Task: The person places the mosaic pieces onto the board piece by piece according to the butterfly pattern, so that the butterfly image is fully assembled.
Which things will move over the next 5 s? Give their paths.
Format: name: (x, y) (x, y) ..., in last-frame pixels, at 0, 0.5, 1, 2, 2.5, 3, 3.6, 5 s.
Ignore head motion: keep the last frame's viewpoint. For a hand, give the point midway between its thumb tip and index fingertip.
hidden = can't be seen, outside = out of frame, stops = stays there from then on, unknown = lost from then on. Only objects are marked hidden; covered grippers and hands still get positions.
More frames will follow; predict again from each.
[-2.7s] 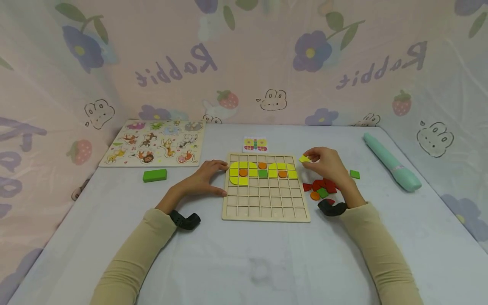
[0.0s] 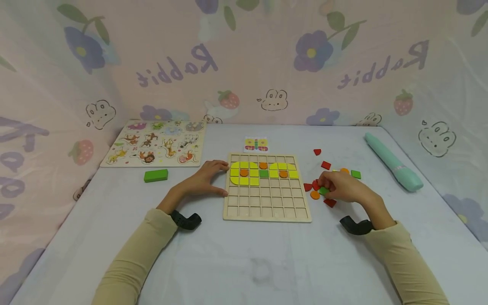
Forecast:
green square tile: (323, 191) (323, 188) (282, 181) (264, 182) stops
yellow square tile: (351, 184) (351, 184) (351, 184) (351, 184) (351, 184) (350, 184) (350, 183) (332, 174)
right hand: (326, 193) (326, 191) (284, 182) (265, 183) (274, 177) (328, 178) (354, 182) (333, 177)

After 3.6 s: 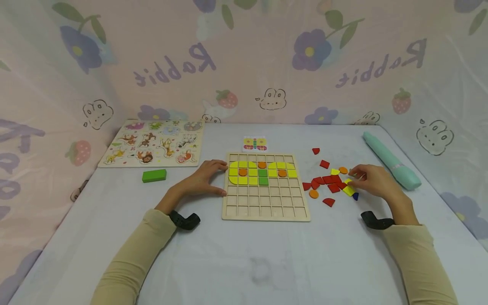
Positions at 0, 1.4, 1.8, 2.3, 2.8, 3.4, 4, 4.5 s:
yellow square tile: (348, 182) (331, 173) (288, 178) (275, 181) stops
right hand: (352, 181) (332, 176) (289, 180) (277, 183) (276, 183) (311, 177) (350, 190) (353, 192)

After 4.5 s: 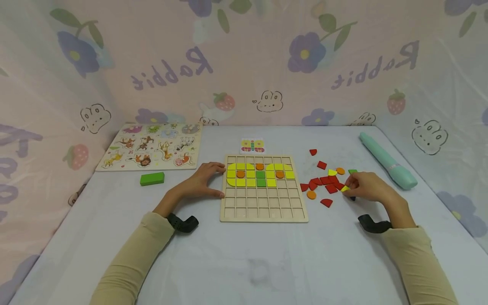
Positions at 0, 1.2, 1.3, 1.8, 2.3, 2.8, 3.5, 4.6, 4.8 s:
yellow square tile: (344, 189) (283, 183) stops
right hand: (349, 192) (286, 186) (284, 186) (282, 184) (286, 181) (336, 161) (332, 172) (330, 171) (327, 170)

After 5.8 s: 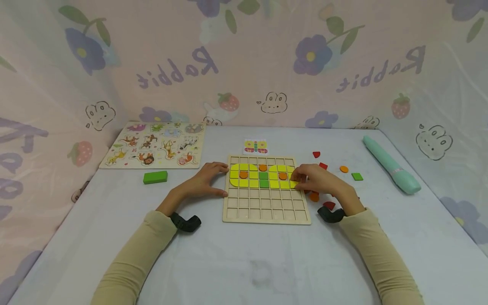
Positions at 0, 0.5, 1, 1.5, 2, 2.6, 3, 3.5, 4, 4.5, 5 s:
red quarter-circle tile: (316, 154) (316, 154) (316, 154) (316, 154) (316, 154) (316, 154) (316, 154) (317, 155) (314, 158) (302, 155) (251, 178)
right hand: (296, 186) (294, 187) (296, 186) (295, 187) (297, 185) (296, 186) (321, 164) (319, 156) (316, 160) (302, 157) (251, 182)

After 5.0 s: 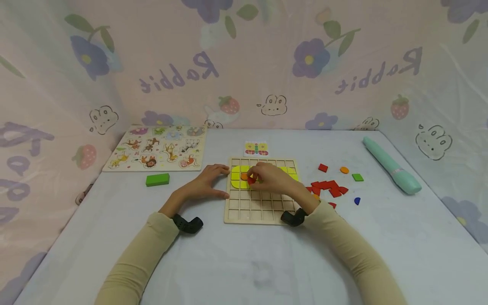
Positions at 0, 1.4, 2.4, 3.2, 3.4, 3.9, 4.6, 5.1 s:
red quarter-circle tile: (252, 180) (234, 194) stops
red square tile: (323, 168) (323, 168) (323, 168) (323, 168) (323, 167) (323, 168) (303, 162) (254, 177)
right hand: (251, 183) (236, 196) (246, 191) (320, 167) (325, 167) (328, 169) (307, 165) (256, 180)

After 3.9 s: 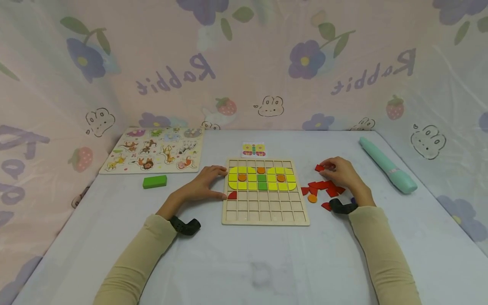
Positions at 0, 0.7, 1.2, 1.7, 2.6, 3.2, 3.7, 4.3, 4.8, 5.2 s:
red square tile: (319, 168) (299, 163) (251, 178) (244, 195) stops
red quarter-circle tile: (313, 191) (313, 191) (313, 191) (313, 191) (313, 191) (313, 191) (313, 190) (312, 186) (312, 184) (312, 181)
right hand: (325, 169) (303, 165) (253, 180) (245, 196) (252, 185) (307, 179) (318, 186) (315, 186) (315, 187) (318, 180)

